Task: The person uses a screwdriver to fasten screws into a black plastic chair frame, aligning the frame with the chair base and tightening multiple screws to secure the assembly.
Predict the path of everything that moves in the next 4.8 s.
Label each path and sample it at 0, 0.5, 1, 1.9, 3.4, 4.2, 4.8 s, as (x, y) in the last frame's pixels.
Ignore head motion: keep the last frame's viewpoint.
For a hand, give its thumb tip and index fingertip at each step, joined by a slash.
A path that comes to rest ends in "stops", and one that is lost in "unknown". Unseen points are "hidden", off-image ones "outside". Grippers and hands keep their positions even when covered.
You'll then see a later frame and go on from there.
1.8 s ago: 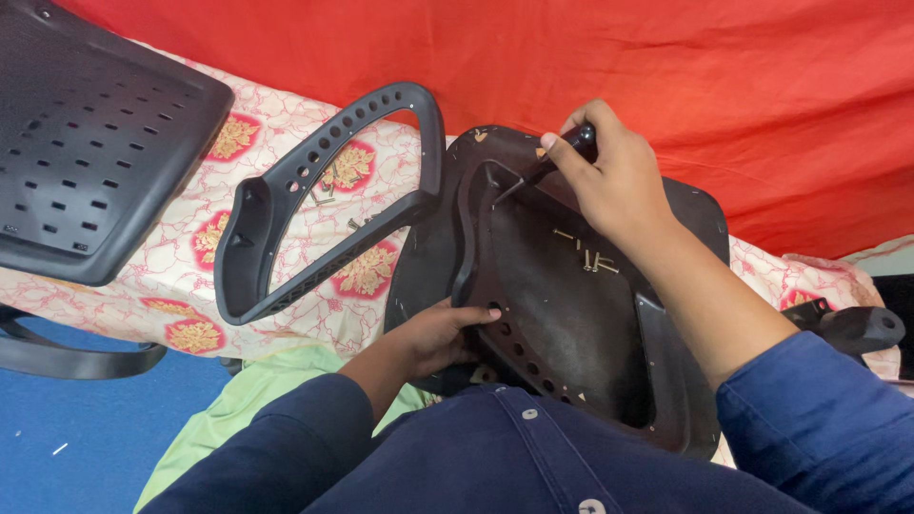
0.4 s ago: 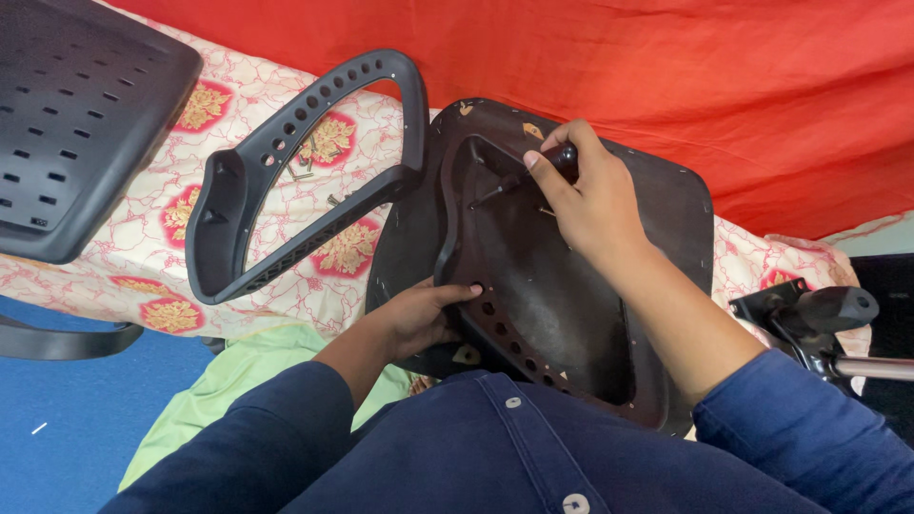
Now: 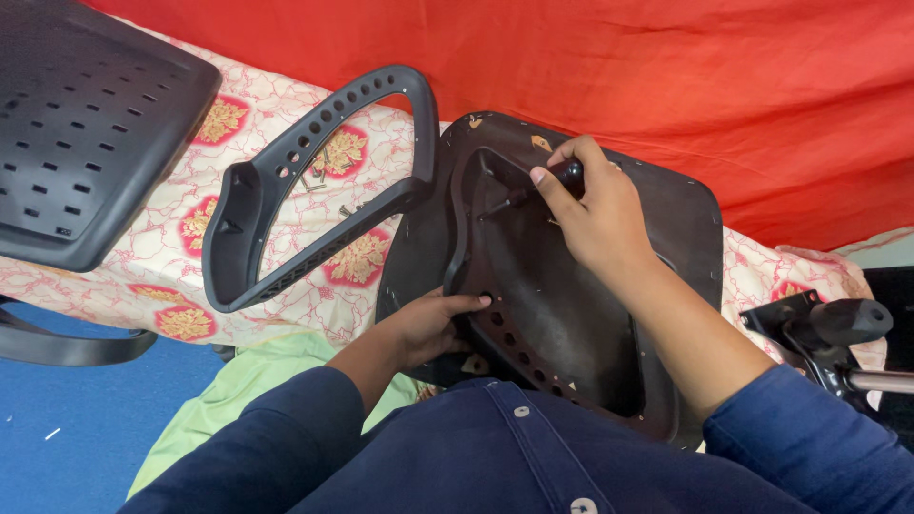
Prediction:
black-handled screwdriver: (540, 184) (537, 190) (549, 191) (553, 193) (595, 218) (590, 234) (599, 247)
black plastic armrest frame with holes: (473, 278) (469, 283) (469, 293) (470, 290) (474, 298) (479, 307) (446, 316)
left hand: (485, 297)/(486, 294) (424, 215)/(503, 276) (441, 204)/(488, 246) (441, 208)/(486, 240) (519, 252)/(518, 212) (539, 279)/(525, 208) (552, 284)/(542, 262)
right hand: (536, 173)/(557, 166) (535, 179)/(556, 172) (550, 168)/(571, 167) (559, 176)/(578, 178) (660, 177)/(655, 195) (653, 190)/(650, 215) (656, 204)/(654, 230)

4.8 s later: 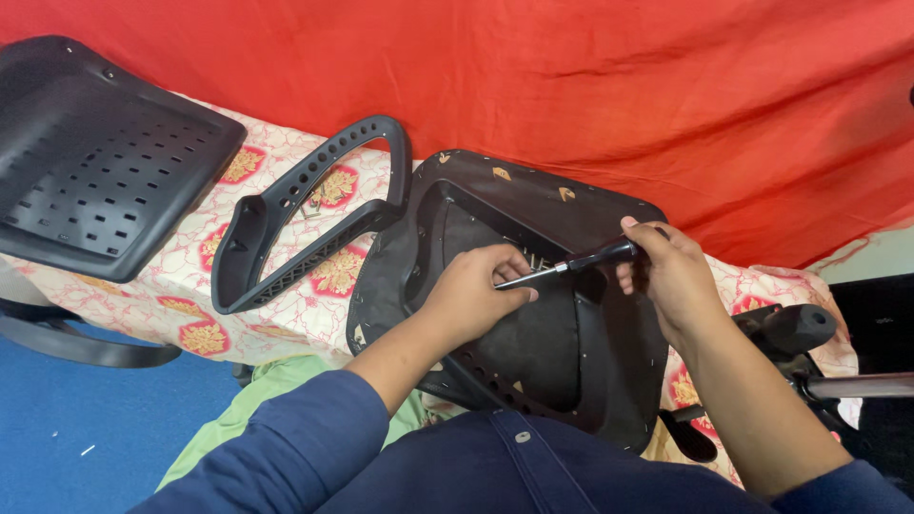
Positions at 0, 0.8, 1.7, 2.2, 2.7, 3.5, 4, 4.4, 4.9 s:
black-handled screwdriver: (580, 263) (599, 250) (605, 242) (583, 251) (554, 214) (499, 181) (484, 185) (469, 185) (472, 198)
black plastic armrest frame with holes: (436, 336) (436, 336) (450, 305) (449, 311) (447, 306) (459, 319) stops
small metal screw: hidden hidden (503, 266) (492, 276) (482, 232) hidden hidden hidden hidden
left hand: (535, 297)/(526, 278) (539, 278)/(541, 280) (496, 265)/(512, 251) (489, 278)/(503, 261) (469, 283)/(451, 229) (464, 303)/(452, 291) (465, 306)/(454, 291) stops
right hand: (629, 220)/(629, 244) (652, 208)/(649, 233) (651, 203)/(652, 225) (642, 210)/(632, 221) (581, 185)/(581, 197) (478, 181)/(492, 185) (463, 185)/(480, 182) (468, 160)/(451, 173) (476, 164)/(480, 187)

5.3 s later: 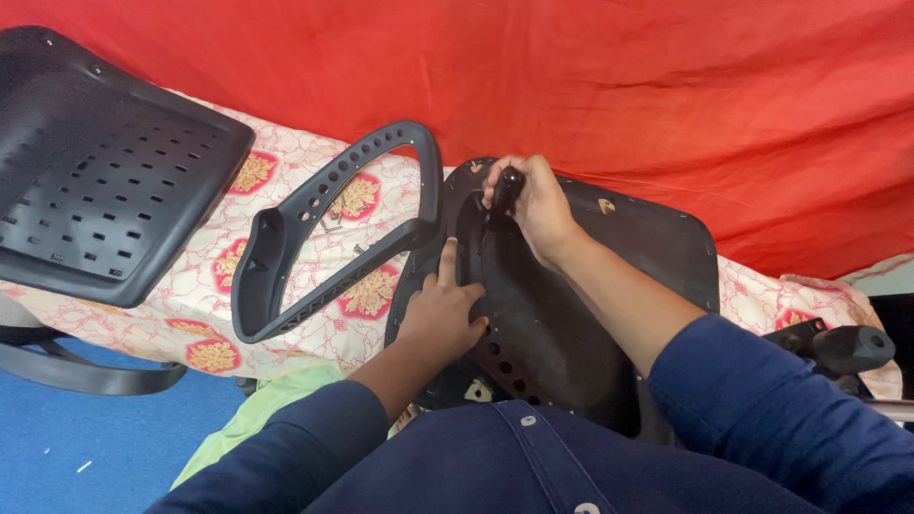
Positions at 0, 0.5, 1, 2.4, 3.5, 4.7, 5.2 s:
black-handled screwdriver: (503, 193) (481, 197) (504, 191) (467, 183) (490, 188) (498, 186) (488, 195)
black plastic armrest frame with holes: (478, 328) (474, 317) (470, 308) (468, 300) (471, 307) stops
left hand: (482, 327)/(480, 297) (486, 292)/(477, 273) (523, 151)/(510, 167) (471, 123)/(470, 147) (497, 126)/(505, 171) (503, 117)/(511, 164) (504, 126)/(500, 167)
right hand: (518, 159)/(499, 182) (480, 167)/(499, 176) (504, 175)/(520, 180) (630, 289)/(654, 273) (622, 299)/(667, 284) stops

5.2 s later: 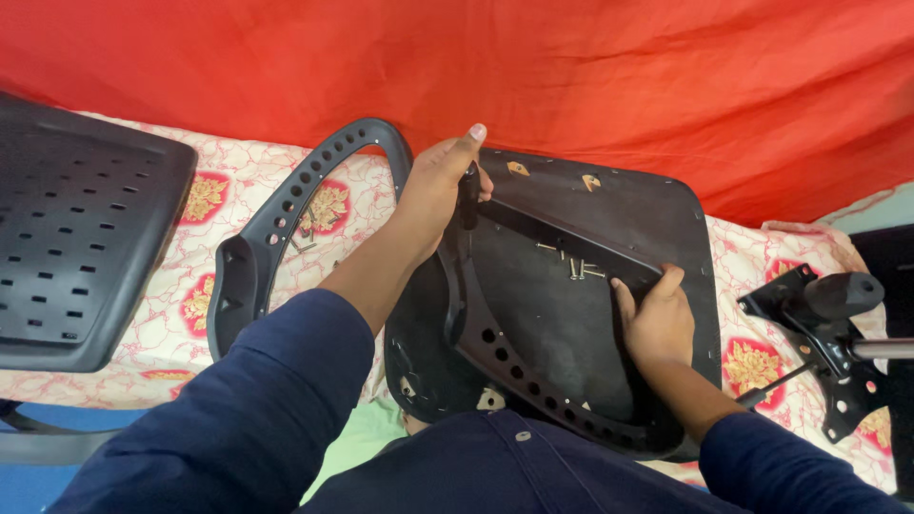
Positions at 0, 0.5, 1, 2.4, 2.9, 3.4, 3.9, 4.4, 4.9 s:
left hand: (475, 127)/(477, 169) (451, 114)/(469, 157) (488, 129)/(485, 163) (455, 117)/(468, 156) (459, 120)/(466, 160) (478, 122)/(474, 155) (456, 117)/(476, 161) (484, 129)/(481, 159) (487, 129)/(473, 156)

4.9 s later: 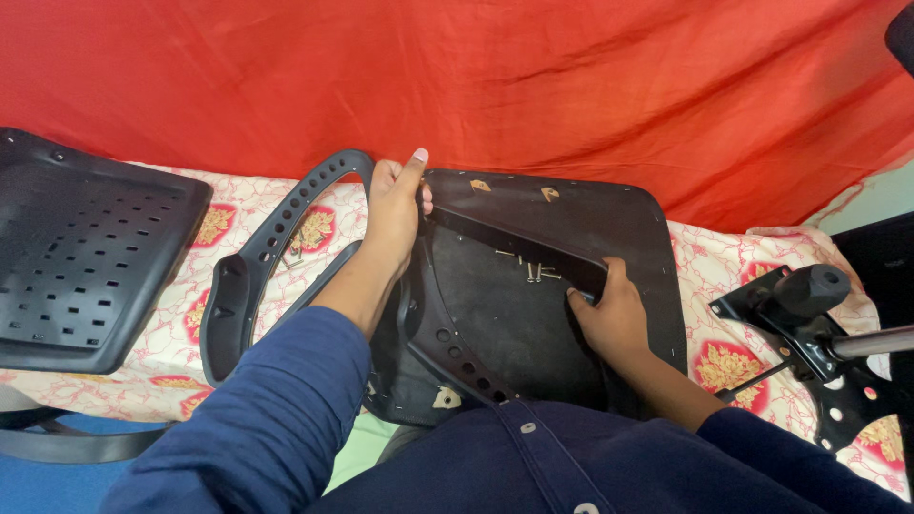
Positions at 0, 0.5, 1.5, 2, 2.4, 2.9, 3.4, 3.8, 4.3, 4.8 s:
left hand: (419, 150)/(411, 175) (393, 150)/(411, 182) (382, 146)/(411, 186) (415, 150)/(421, 185) (402, 147)/(422, 186) (418, 148)/(427, 187) (425, 149)/(424, 178) (395, 143)/(416, 181) (415, 144)/(429, 174) (415, 140)/(421, 173)

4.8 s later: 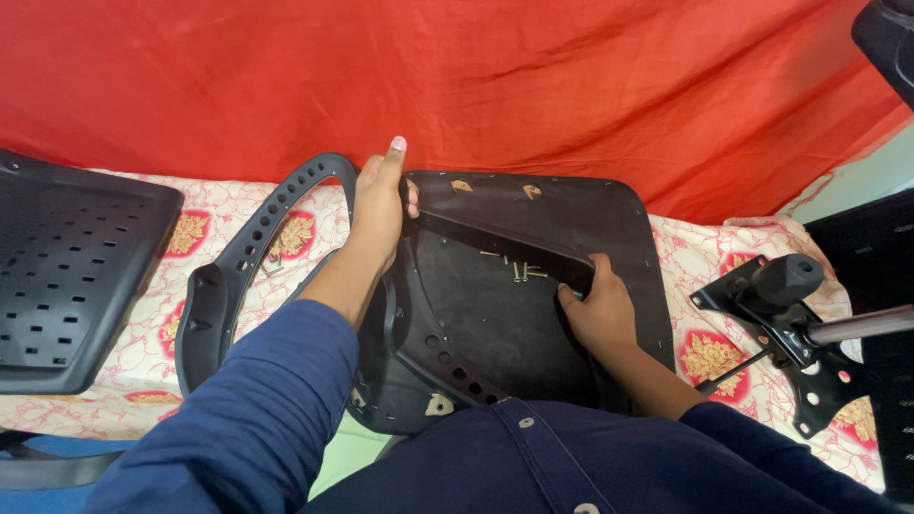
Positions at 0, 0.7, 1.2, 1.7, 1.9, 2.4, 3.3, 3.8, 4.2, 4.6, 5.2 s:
black plastic armrest frame with holes: (417, 323) (418, 323) (421, 322) (422, 327) (427, 327) (438, 330) stops
left hand: (396, 140)/(404, 173) (411, 143)/(409, 175) (375, 140)/(399, 178) (396, 147)/(406, 182) (384, 148)/(402, 186) (397, 151)/(402, 182) (398, 158)/(425, 190) (412, 156)/(421, 191) (389, 155)/(401, 190) (383, 153)/(409, 198) (414, 158)/(415, 188)

